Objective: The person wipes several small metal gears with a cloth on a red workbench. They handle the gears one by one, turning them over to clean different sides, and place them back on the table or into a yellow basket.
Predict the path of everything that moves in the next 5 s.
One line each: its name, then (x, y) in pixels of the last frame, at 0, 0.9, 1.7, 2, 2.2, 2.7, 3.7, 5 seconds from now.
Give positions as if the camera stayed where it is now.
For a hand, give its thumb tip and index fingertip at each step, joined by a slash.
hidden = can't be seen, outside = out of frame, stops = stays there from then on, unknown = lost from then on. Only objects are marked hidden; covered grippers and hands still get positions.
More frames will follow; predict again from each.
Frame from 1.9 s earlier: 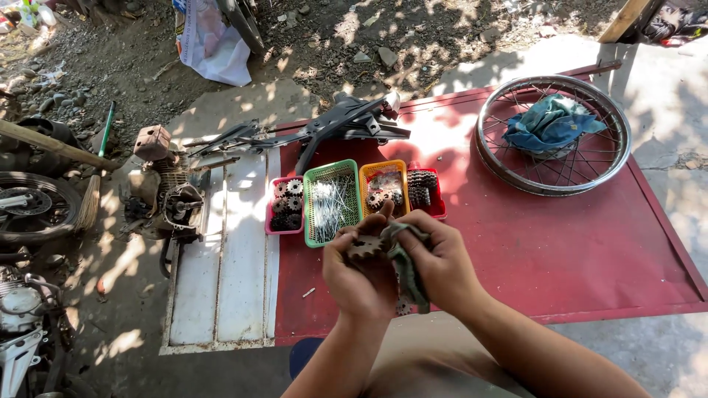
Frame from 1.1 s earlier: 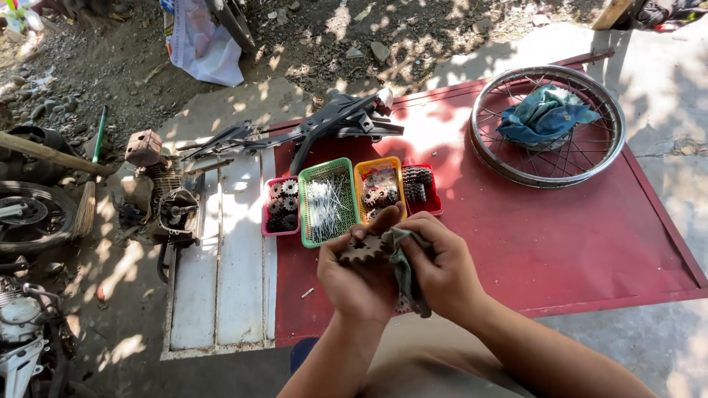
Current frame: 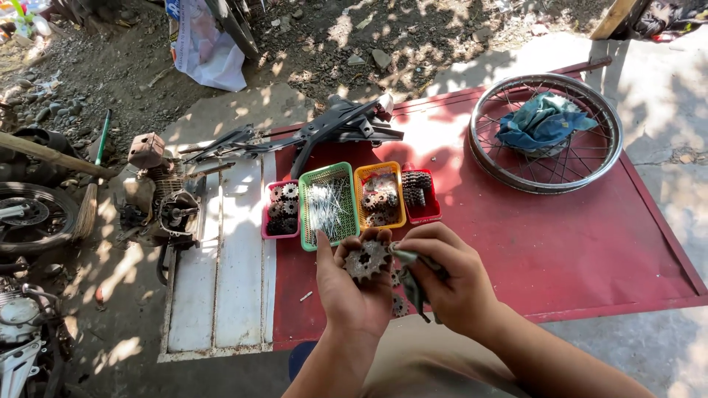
grey-green wiping cloth: (414, 279) (407, 282) (384, 282) (376, 279) (332, 275) (268, 293) (315, 242) (307, 251)
rusty steel sprocket gear: (366, 260) (362, 273) (354, 274) (325, 269) (316, 266) (293, 259) (312, 249) (311, 238)
left hand: (314, 235)/(351, 246) (322, 248)/(355, 245) (338, 257)/(352, 257) (299, 255)/(318, 246) (294, 252)/(314, 242) (269, 242)/(292, 237) (305, 230)/(326, 222) (288, 223)/(327, 220)
right hand: (406, 262)/(398, 250) (402, 270)/(392, 258) (382, 269)/(371, 260) (373, 271)/(365, 258) (328, 289)/(328, 264) (277, 315)/(255, 285) (322, 258)/(306, 231) (318, 259)/(303, 241)

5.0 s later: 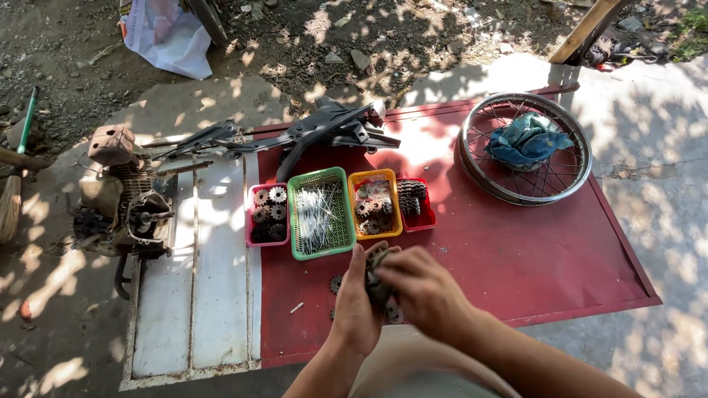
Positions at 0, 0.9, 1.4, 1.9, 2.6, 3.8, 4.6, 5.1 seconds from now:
grey-green wiping cloth: (379, 282) (395, 280) (286, 321) outside outside outside (215, 394) (290, 305)
rusty steel sprocket gear: (376, 265) (374, 282) (280, 294) hidden hidden hidden hidden (285, 286)
left hand: (353, 250)/(389, 245) (351, 281)/(366, 240) (255, 314)/(291, 281) outside/(205, 371) outside/(186, 397) outside outside/(210, 359) (256, 285)/(292, 265)
right hand: (391, 290)/(375, 271) (404, 286)/(389, 259) (304, 353)/(276, 321) outside outside outside (237, 395)/(221, 390) (302, 337)/(285, 321)

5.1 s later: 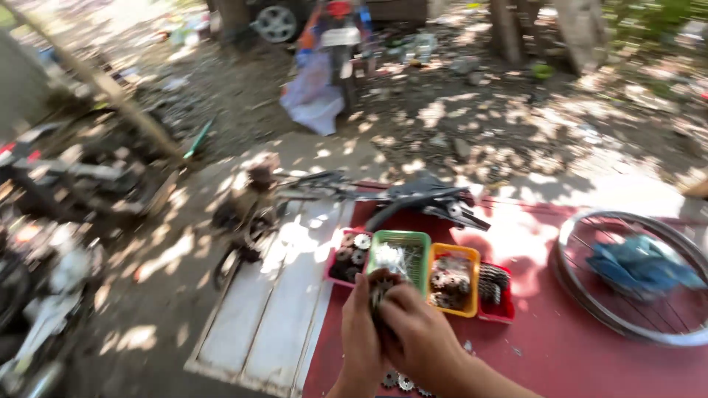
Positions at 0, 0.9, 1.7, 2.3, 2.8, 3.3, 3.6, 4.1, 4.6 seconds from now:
grey-green wiping cloth: (382, 305) (417, 305) (393, 340) (458, 358) (489, 349) (510, 335) (519, 329) (493, 317) (490, 294)
rusty steel sprocket gear: (381, 290) (400, 310) (401, 321) (427, 351) (475, 308) (503, 282) (495, 277) (492, 274) (494, 270)
left hand: (360, 279)/(389, 275) (398, 268)/(434, 278) (392, 280)/(432, 292) (423, 303)/(438, 317) (483, 319)/(487, 328) (511, 288)/(499, 294) (495, 276)/(491, 288) (475, 259)/(494, 282) (474, 258)/(484, 285)
right hand: (383, 338)/(376, 315) (420, 326)/(418, 309) (390, 357)/(387, 336) (469, 351)/(451, 346) (483, 349)/(480, 335) (499, 303)/(500, 304) (492, 298)/(492, 291) (491, 285)/(487, 287) (501, 281)/(505, 273)

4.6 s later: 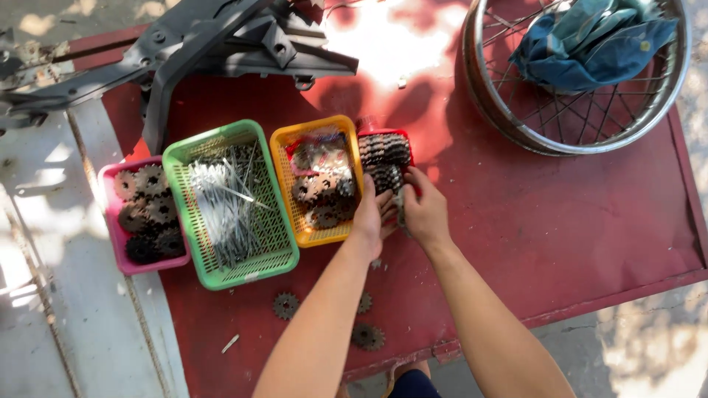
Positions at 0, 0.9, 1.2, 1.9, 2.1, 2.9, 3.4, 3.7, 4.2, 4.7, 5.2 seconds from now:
grey-green wiping cloth: (400, 210) (370, 284) (425, 325) hidden hidden hidden hidden (353, 290) (375, 330) outside outside
brown steel sprocket gear: (335, 278) (335, 278) (335, 278) (335, 278) (335, 278) (335, 278) (337, 273) (328, 276) (309, 341) outside hidden
left hand: (363, 172)/(388, 189) (315, 289)/(326, 299) (308, 300)/(318, 305) (314, 326)/(300, 316) (306, 338)/(286, 315) (331, 285)/(325, 260) (331, 278)/(326, 270) (330, 271)/(328, 268) (298, 306)/(324, 295) (260, 397)/(300, 331) outside
right hand: (409, 188)/(410, 167) (364, 280)/(370, 281) (383, 318)/(389, 314) (387, 324)/(392, 306) (384, 323)/(394, 308) (355, 267)/(351, 252) (357, 272)/(361, 262) (347, 271)/(345, 262) (377, 288)/(367, 290) outside outside

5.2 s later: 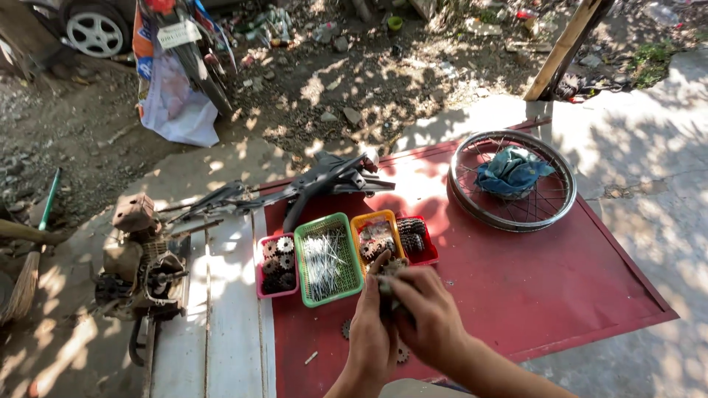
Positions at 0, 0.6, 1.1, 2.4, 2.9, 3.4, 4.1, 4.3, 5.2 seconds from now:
grey-green wiping cloth: (387, 296) (391, 301) (404, 283) (426, 306) (414, 318) (426, 329) (441, 348) (438, 353) (430, 370)
brown steel sprocket gear: (392, 270) (396, 270) (395, 295) (398, 341) (408, 338) (406, 350) (405, 365) (407, 378) (392, 396)
left hand: (370, 279)/(394, 253) (367, 281)/(387, 257) (373, 295)/(391, 269) (406, 331)/(401, 311) (409, 349)/(409, 322) (417, 339)/(412, 324) (414, 352)/(402, 347) (417, 358)/(404, 356) (406, 380)/(388, 375)
right hand: (389, 304)/(384, 277) (393, 313)/(385, 283) (410, 291)/(400, 263) (415, 280)/(404, 268) (416, 328)/(404, 310) (424, 339)/(410, 321) (429, 350)/(415, 331) (427, 355)/(416, 343) (414, 369)/(405, 362)

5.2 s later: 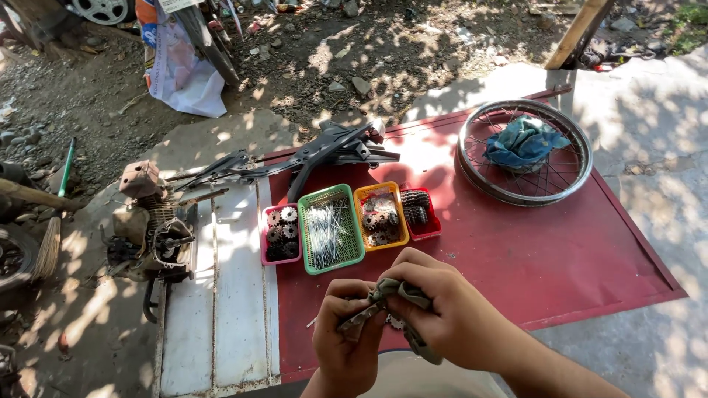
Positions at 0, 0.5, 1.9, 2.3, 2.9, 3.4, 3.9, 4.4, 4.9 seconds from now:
grey-green wiping cloth: (406, 306) (328, 355) outside outside (349, 347) (358, 331) (370, 298) (371, 339) (405, 281)
brown steel sprocket gear: (357, 321) (304, 341) hidden hidden (322, 383) (344, 343) (351, 331) (357, 319) (364, 309)
left hand: (383, 315)/(364, 309) (269, 322)/(289, 311) outside outside/(288, 354) outside/(304, 334) (370, 368)/(303, 297) (361, 296)/(350, 246) (370, 300)/(378, 276) (336, 297)/(362, 241)
right hand: (391, 304)/(381, 298) (321, 358)/(305, 353) outside outside (365, 341)/(345, 332) (365, 342)/(350, 329) (374, 310)/(366, 295) (377, 339)/(366, 330) (408, 265)/(395, 261)

